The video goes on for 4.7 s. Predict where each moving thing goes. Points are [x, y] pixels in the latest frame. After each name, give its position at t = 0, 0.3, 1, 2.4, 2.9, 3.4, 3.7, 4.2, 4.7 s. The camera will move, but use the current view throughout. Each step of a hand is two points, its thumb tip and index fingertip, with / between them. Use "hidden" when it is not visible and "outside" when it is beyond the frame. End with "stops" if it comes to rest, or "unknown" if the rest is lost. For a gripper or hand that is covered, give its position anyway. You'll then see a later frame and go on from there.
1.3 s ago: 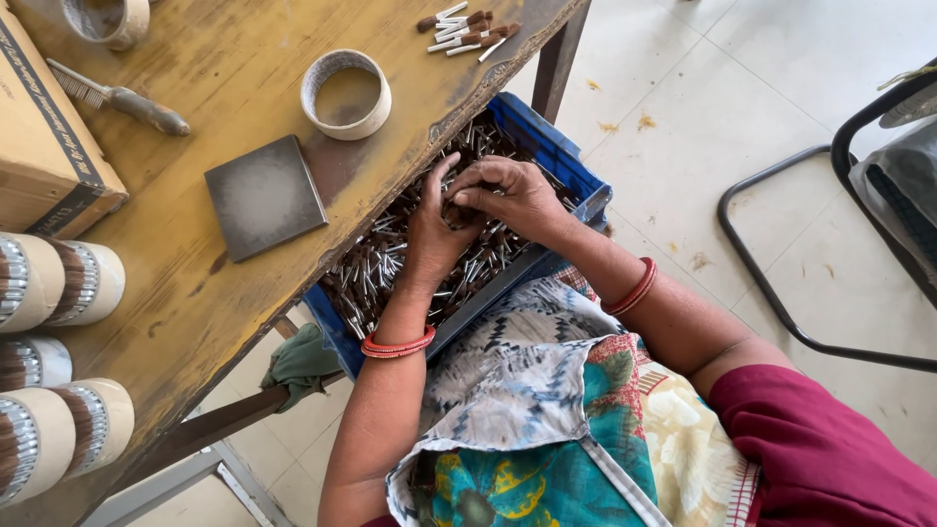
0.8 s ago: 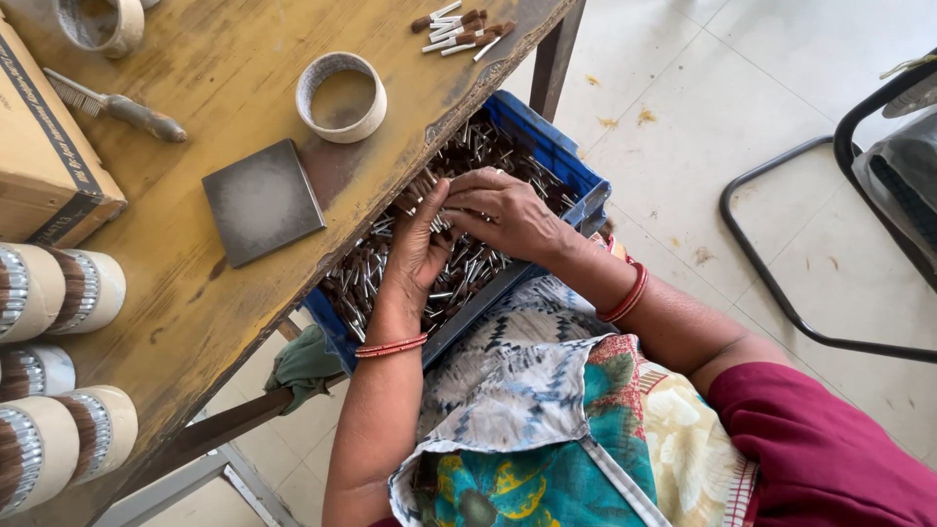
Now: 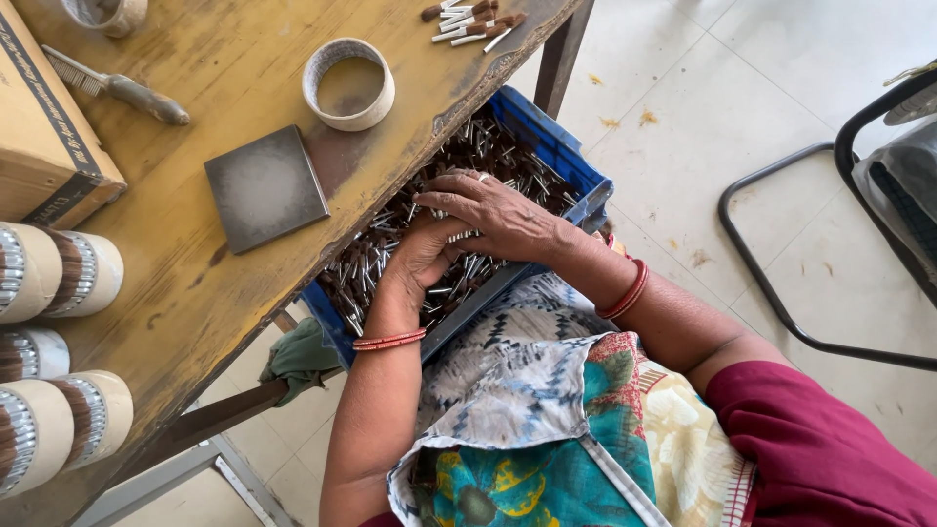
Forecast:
bundle of small brown-bristled brushes with white stems: [444, 222] [434, 209] [441, 203] [445, 219] [473, 208] [467, 204] [475, 210] [439, 212] [448, 217]
left hand: [474, 221]/[471, 187] [429, 183]/[445, 169] [446, 189]/[443, 173] [479, 226]/[479, 196] [499, 221]/[465, 151] [497, 216]/[456, 145] [506, 222]/[470, 145] [440, 186]/[448, 179] [473, 212]/[461, 178]
right hand: [454, 255]/[416, 196] [451, 242]/[432, 237] [463, 200]/[452, 194] [458, 257]/[419, 188] [469, 175]/[466, 167] [465, 189]/[461, 178] [479, 176]/[473, 171] [461, 230]/[451, 206] [456, 269]/[425, 182]

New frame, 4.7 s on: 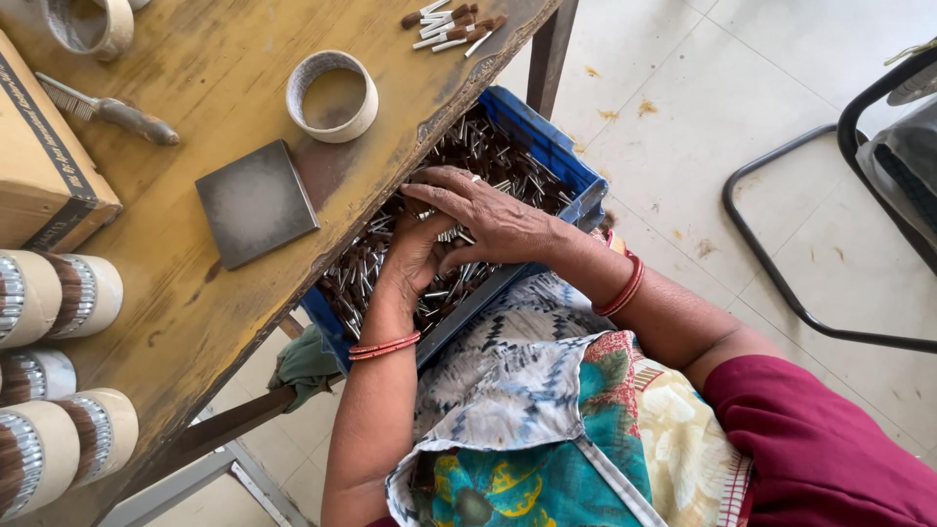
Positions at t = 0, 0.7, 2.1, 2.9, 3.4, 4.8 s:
bundle of small brown-bristled brushes with white stems: [435, 220] [445, 201] [423, 210] [438, 216] [431, 213] [449, 196]
left hand: [460, 213]/[448, 180] [479, 216]/[475, 192] [430, 189]/[429, 181] [461, 210]/[450, 179] [461, 220]/[457, 180] [475, 220]/[433, 151]
right hand: [444, 272]/[407, 187] [466, 167]/[457, 162] [445, 238]/[454, 219] [431, 257]/[417, 182] [440, 253]/[405, 185] [435, 238]/[442, 160]

